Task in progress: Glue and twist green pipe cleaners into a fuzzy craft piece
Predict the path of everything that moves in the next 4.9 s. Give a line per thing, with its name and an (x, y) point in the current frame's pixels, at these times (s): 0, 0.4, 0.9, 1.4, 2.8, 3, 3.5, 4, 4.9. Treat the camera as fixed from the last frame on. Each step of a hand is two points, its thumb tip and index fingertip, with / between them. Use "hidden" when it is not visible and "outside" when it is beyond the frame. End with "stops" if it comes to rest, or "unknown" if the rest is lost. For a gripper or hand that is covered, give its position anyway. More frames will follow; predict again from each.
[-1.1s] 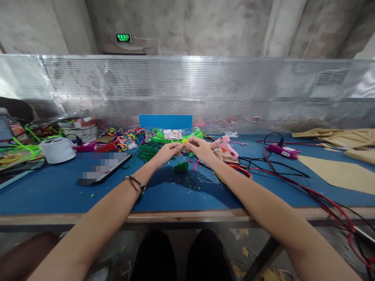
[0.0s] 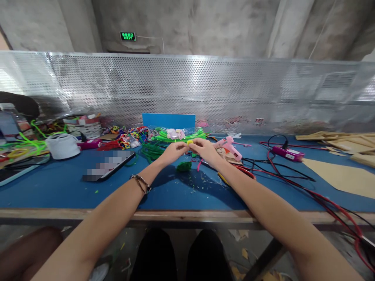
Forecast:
left hand: (190, 147)/(188, 152) (189, 146)/(188, 152) (189, 147)/(189, 152) (189, 145)/(189, 152) (189, 150)/(188, 157) (189, 154)/(189, 160) (188, 150)/(187, 154) (189, 147)/(186, 152) (187, 153)/(186, 157)
right hand: (189, 144)/(190, 147) (193, 144)/(194, 145) (193, 148)/(191, 149) (191, 143)/(191, 148) (193, 148)/(191, 150) (194, 151)/(191, 154) (191, 149)/(190, 150) (190, 146)/(191, 148) (190, 151)/(188, 151)

